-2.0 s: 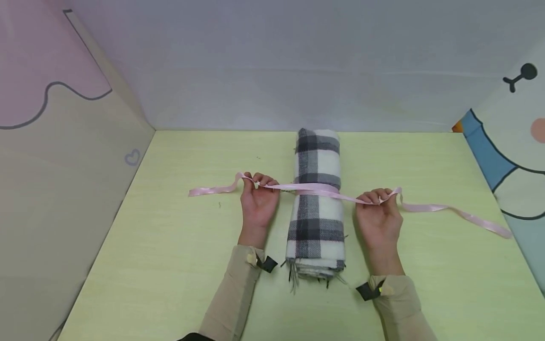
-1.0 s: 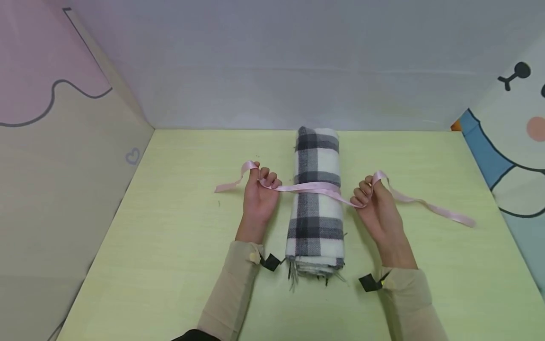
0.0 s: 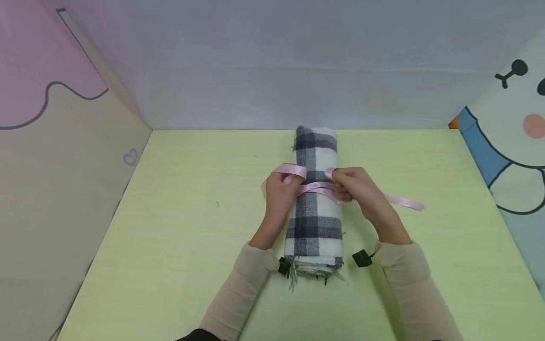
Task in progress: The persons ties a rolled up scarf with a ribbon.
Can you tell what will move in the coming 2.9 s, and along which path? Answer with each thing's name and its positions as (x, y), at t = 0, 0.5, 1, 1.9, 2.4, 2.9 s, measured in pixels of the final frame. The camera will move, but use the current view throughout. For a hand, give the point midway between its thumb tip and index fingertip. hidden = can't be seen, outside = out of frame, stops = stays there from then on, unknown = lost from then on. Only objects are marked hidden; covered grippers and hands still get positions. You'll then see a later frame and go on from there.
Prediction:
left hand: (301, 173) (310, 181) (309, 179) (311, 180) (312, 182) (307, 179)
right hand: (338, 182) (328, 185) (323, 186) (310, 170) (321, 160) (336, 149)

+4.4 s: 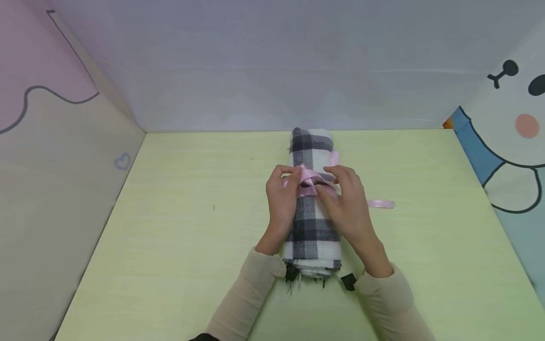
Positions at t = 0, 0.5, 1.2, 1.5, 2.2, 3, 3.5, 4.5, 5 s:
right hand: (321, 178) (315, 184) (318, 178) (316, 184) (317, 192) (322, 199) (316, 211) (341, 220) (347, 225)

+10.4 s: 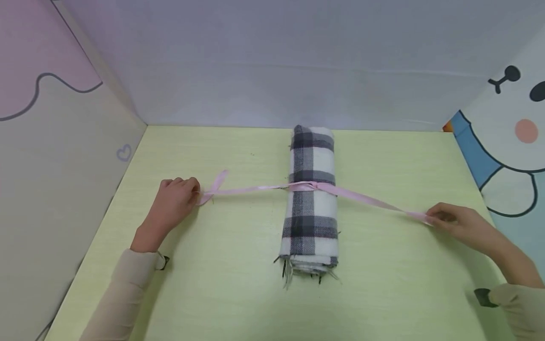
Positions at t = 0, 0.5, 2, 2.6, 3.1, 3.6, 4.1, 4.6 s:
left hand: (194, 194) (166, 188) (199, 175) (243, 181) (271, 187) (273, 194) (267, 190) (260, 187)
right hand: (424, 219) (435, 219) (411, 205) (375, 200) (353, 197) (344, 197) (353, 202) (361, 202)

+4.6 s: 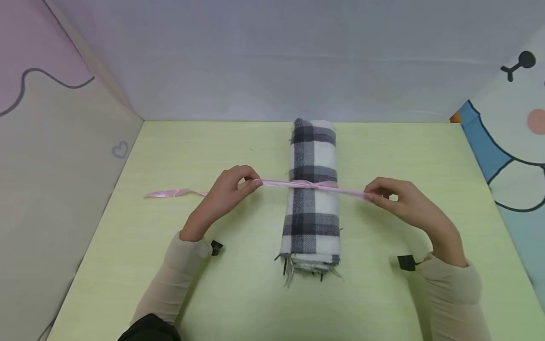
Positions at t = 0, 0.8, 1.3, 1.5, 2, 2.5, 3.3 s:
left hand: (259, 184) (252, 181) (245, 179) (245, 179) (248, 182) (240, 176) (220, 202)
right hand: (364, 199) (377, 194) (380, 193) (379, 194) (372, 193) (379, 190) (398, 213)

